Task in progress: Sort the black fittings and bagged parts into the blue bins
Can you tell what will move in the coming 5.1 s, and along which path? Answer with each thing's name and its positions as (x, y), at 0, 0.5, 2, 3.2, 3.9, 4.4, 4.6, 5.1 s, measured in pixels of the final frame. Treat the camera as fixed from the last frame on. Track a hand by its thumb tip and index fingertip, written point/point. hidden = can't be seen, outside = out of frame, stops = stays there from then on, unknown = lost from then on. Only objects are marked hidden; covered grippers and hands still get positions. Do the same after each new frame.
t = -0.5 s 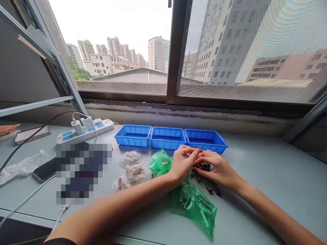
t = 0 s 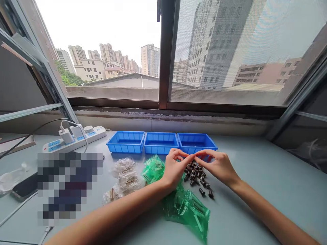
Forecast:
small black fitting: (194, 156) (195, 151) (193, 153) (191, 152) (198, 147) hidden hidden hidden
left hand: (196, 154)/(191, 161) (196, 156)/(192, 162) (193, 152)/(192, 155) (193, 150)/(191, 156) (196, 154)/(193, 159) (197, 152)/(190, 159) (196, 152)/(187, 160) (192, 150)/(191, 158)
right hand: (193, 156)/(193, 158) (196, 151)/(194, 151) (194, 155)/(193, 153) (192, 157)/(189, 151) (199, 147)/(197, 147) (194, 154)/(191, 147) (190, 177)/(188, 169) (187, 178)/(186, 173)

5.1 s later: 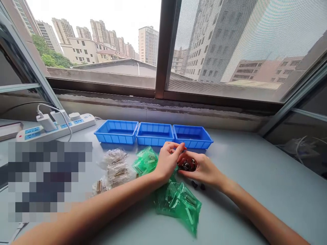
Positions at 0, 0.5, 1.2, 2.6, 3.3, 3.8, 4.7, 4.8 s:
small black fitting: hidden hidden (182, 153) (187, 148) (188, 148) (186, 149) (201, 137) (200, 137)
right hand: (180, 171)/(179, 166) (179, 169)/(179, 165) (183, 158)/(183, 151) (185, 150)/(186, 142) (187, 148)/(186, 145) (186, 153)/(187, 147) (201, 136)/(197, 138) (200, 136)/(196, 139)

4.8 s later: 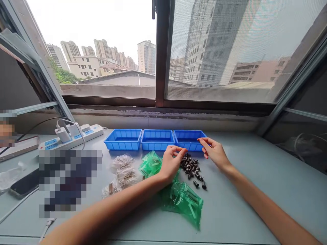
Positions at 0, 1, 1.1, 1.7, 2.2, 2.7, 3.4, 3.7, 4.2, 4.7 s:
small black fitting: (198, 140) (190, 139) (190, 139) (190, 139) (190, 139) hidden hidden hidden hidden hidden
small black fitting: hidden hidden hidden hidden hidden hidden hidden (194, 157) (189, 150) (187, 147)
left hand: (188, 148)/(187, 155) (180, 142)/(183, 152) (179, 142)/(182, 152) (184, 145)/(188, 150) (191, 153)/(190, 155) (180, 142)/(188, 147) (189, 151)/(191, 156) (192, 156)/(188, 160) (189, 149)/(192, 155) (187, 149)/(187, 151)
right hand: (198, 139)/(196, 142) (186, 163)/(184, 156) (186, 161)/(184, 156) (187, 157)/(184, 155) (193, 157)/(191, 155) (198, 158)/(196, 159) (197, 161)/(193, 161) (196, 158)/(194, 159) (190, 151)/(188, 152) (193, 150)/(192, 149)

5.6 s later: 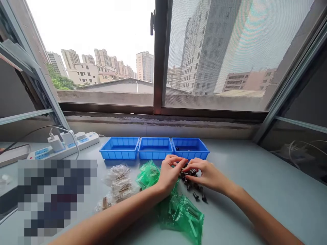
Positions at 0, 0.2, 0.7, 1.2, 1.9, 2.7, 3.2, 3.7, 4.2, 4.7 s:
small black fitting: hidden hidden hidden hidden hidden (187, 159) (188, 159) (186, 159) (186, 158) (199, 149)
right hand: (185, 177)/(183, 175) (184, 175)/(182, 175) (186, 174)/(180, 176) (184, 176)/(183, 176) (185, 177)/(184, 180) (187, 160)/(186, 159) (187, 161)/(187, 159) (187, 161)/(186, 160) (186, 160)/(184, 158) (196, 149)/(198, 150)

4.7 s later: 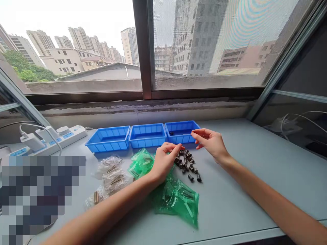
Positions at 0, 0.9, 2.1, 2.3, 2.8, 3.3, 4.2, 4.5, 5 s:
left hand: (184, 144)/(185, 151) (173, 141)/(177, 150) (170, 147)/(179, 153) (172, 147)/(178, 153) (179, 142)/(177, 149) (180, 143)/(180, 150) (180, 143)/(181, 148) (181, 144)/(181, 147) (179, 142)/(182, 147)
right hand: (189, 133)/(191, 133) (184, 156)/(182, 148) (180, 153)/(180, 153) (181, 147)/(180, 145) (180, 146)/(179, 142) (180, 149)/(178, 147) (182, 148)/(178, 146) (182, 148)/(176, 145) (181, 147)/(178, 147)

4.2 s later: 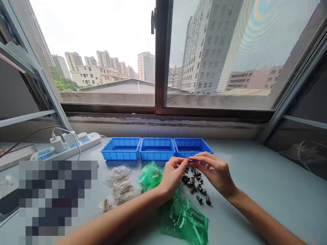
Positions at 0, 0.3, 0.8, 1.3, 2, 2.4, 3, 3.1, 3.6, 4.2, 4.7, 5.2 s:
small black fitting: (190, 160) (190, 160) (189, 161) (188, 160) (188, 160) (188, 160) (193, 156) (193, 156) (195, 154) hidden hidden hidden
left hand: (191, 158)/(191, 164) (191, 159)/(191, 163) (189, 157)/(191, 163) (189, 157)/(190, 163) (190, 156)/(188, 162) (189, 156)/(187, 165) (192, 163)/(190, 170) (191, 163)/(191, 169) (193, 164)/(192, 169) (190, 158)/(191, 167) (180, 155)/(187, 166) (179, 156)/(187, 168)
right hand: (193, 163)/(188, 161) (192, 163)/(187, 160) (192, 163)/(189, 162) (192, 163)/(188, 161) (190, 162)/(189, 163) (189, 163)/(188, 164) (194, 155)/(193, 155) (193, 156)/(192, 155) (195, 154)/(194, 152) (192, 161)/(189, 159) (194, 171)/(191, 168) (191, 169)/(190, 171)

